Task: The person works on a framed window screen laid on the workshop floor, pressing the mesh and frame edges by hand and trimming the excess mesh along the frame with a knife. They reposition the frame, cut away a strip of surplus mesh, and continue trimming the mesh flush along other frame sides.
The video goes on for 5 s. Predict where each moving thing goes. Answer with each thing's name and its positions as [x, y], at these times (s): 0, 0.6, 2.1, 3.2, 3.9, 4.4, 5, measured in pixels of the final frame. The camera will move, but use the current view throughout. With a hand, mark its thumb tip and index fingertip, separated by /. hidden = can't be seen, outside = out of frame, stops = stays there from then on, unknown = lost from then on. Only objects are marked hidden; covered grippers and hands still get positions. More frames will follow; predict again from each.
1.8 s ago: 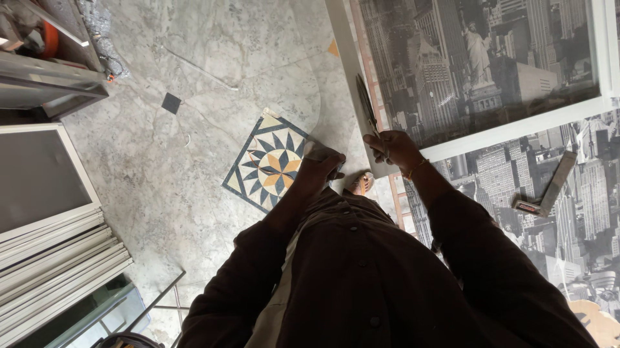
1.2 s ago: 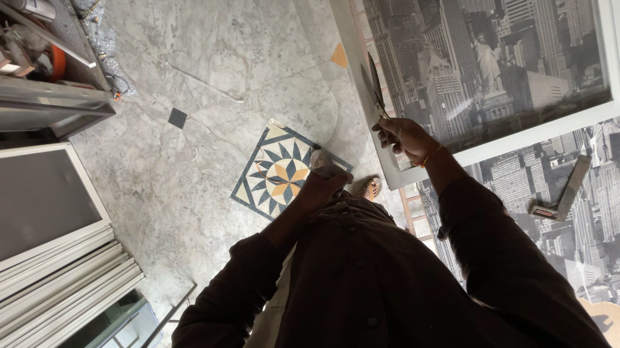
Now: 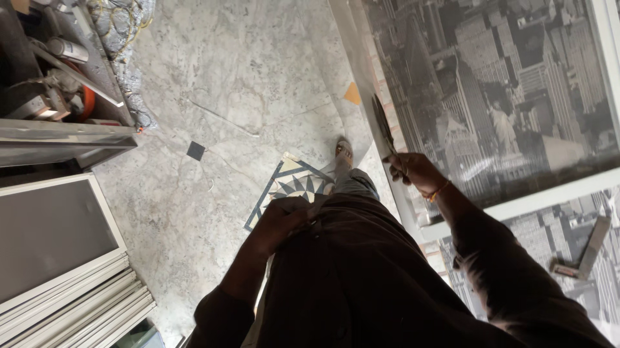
large scissors with brass handles: [388, 138] [386, 110] [381, 93] [372, 70] [368, 45] [362, 28] [359, 28]
strip of grey mesh: [310, 184] [285, 158] [260, 152] [234, 138] [226, 135] [225, 143] [205, 118]
left hand: [310, 213]/[313, 217] [276, 202]/[274, 207] [241, 211]/[241, 213] [193, 203]/[194, 211] [176, 206]/[178, 205] [184, 223]/[184, 215] [130, 204]/[139, 208]
right hand: [392, 159]/[386, 165] [391, 127]/[382, 139] [388, 108]/[379, 122] [372, 87]/[368, 100] [375, 55]/[366, 78] [367, 37]/[361, 61] [363, 45]/[360, 61]

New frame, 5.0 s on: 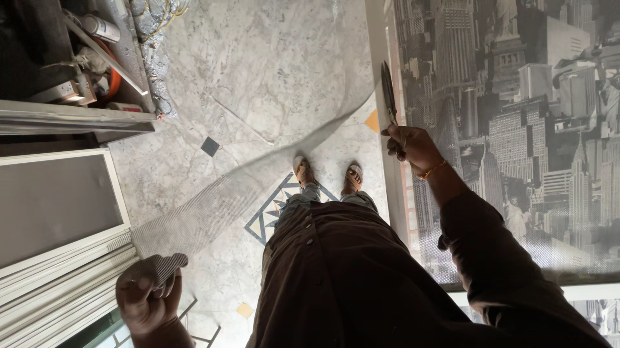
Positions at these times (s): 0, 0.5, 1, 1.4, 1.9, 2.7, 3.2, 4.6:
large scissors with brass handles: [391, 108] [391, 73] [388, 77] [384, 82] [389, 72] [389, 52] [390, 34] outside
strip of grey mesh: [228, 191] [225, 185] [239, 157] [330, 89] [293, 71] [291, 63] [276, 54] [291, 54]
left hand: [147, 281]/[155, 284] [135, 280]/[143, 288] [113, 175]/[121, 193] [303, 81]/[294, 52] [363, 110]/[359, 85] [332, 90]/[329, 86] [315, 77]/[310, 75] [285, 62]/[282, 55]
right hand: [391, 127]/[385, 137] [391, 88]/[382, 104] [381, 98]/[382, 111] [382, 100]/[374, 109] [389, 92]/[380, 103] [389, 74]/[382, 88] [390, 54]/[381, 68] outside/[374, 11]

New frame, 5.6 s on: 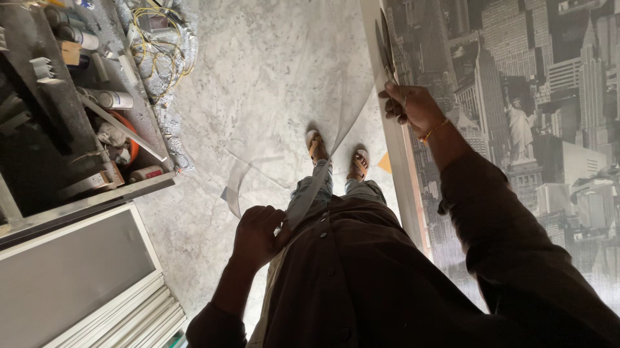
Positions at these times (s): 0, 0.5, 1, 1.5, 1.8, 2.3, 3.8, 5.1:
large scissors with brass handles: [389, 66] [384, 59] [382, 32] [383, 23] [384, 30] outside [353, 133] outside
strip of grey mesh: [302, 201] [299, 190] [293, 182] [279, 178] [281, 172] [280, 180] [223, 109] [223, 109]
left hand: [287, 223]/[283, 220] [275, 219]/[272, 219] [268, 218]/[263, 218] [252, 215]/[249, 217] [252, 211]/[249, 213] [255, 215]/[252, 217] [202, 145]/[203, 137] [392, 221]/[391, 221]
right hand: [389, 85]/[382, 99] [381, 81]/[379, 96] [378, 54]/[373, 70] [382, 46]/[375, 65] [386, 48]/[375, 71] [383, 10]/[375, 38] [362, 156]/[357, 163] outside

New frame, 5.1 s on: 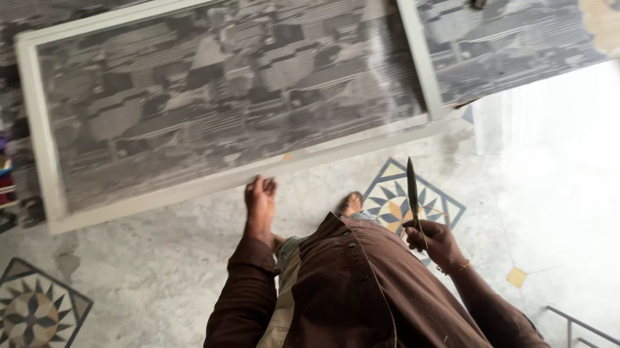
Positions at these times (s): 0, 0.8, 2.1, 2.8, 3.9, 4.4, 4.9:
large scissors with brass handles: [415, 206] [487, 72] [501, 42] stops
white-framed mesh window screen: [232, 102] [232, 102] [230, 92] [241, 88] [237, 96] [232, 97] [230, 95]
left hand: [258, 172]/[260, 173] [297, 157]/[296, 160] [415, 79]/[408, 82] [405, 85]/[406, 82] [377, 102]/[377, 101] [364, 107]/[369, 107] [348, 111]/[353, 110]
right hand: [409, 230]/[404, 226] [487, 90]/[483, 95] [424, 71]/[429, 63] [425, 76]/[423, 64] [420, 75]/[421, 66] stops

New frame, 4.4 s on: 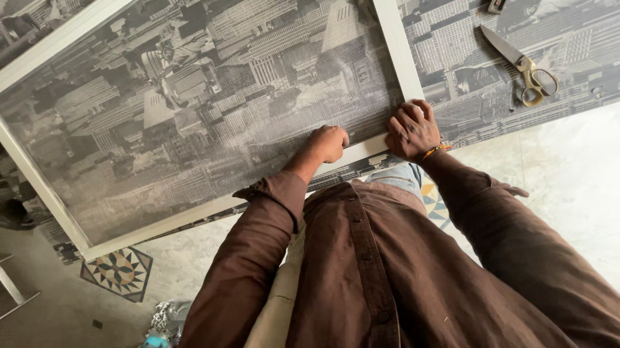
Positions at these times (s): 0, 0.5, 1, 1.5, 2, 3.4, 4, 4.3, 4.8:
white-framed mesh window screen: [208, 111] [206, 110] [218, 121] [227, 128] [220, 115] [199, 130] [198, 131] [195, 135] [175, 140]
left hand: [338, 147]/[346, 144] [320, 153]/[327, 149] [312, 156]/[316, 151] [303, 157]/[305, 154] [283, 172]/[285, 165] [252, 179]/[255, 175] [230, 186]/[238, 183] [224, 192]/[230, 187] [212, 205]/[213, 197]
right hand: [393, 131]/[394, 125] [392, 129]/[393, 123] [349, 160]/[346, 147] [320, 160]/[320, 155] [315, 164]/[318, 158] [258, 185]/[260, 183] [261, 184]/[261, 181] [263, 184]/[262, 180] [254, 191]/[253, 186]

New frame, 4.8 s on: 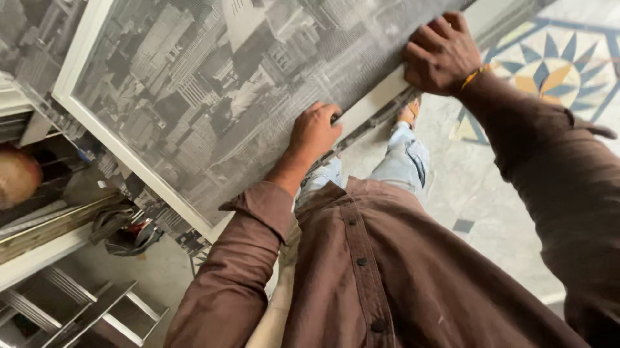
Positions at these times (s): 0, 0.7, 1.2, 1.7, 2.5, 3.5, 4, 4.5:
white-framed mesh window screen: [266, 68] [240, 89] [238, 94] [227, 106] [236, 106] [247, 137] [243, 144] [219, 161]
left hand: [343, 125]/[340, 115] [324, 134]/[320, 126] [305, 152]/[305, 143] [295, 167]/[293, 154] [284, 170]/[283, 162] [256, 194]/[255, 185] [251, 189]/[253, 189] [242, 204]/[244, 197]
right hand: [407, 70]/[410, 58] [334, 124]/[337, 118] [338, 126]/[338, 117] [339, 128]/[337, 119] [290, 165]/[290, 160] [291, 168]/[287, 162] [252, 201]/[249, 197] [255, 198]/[254, 197]

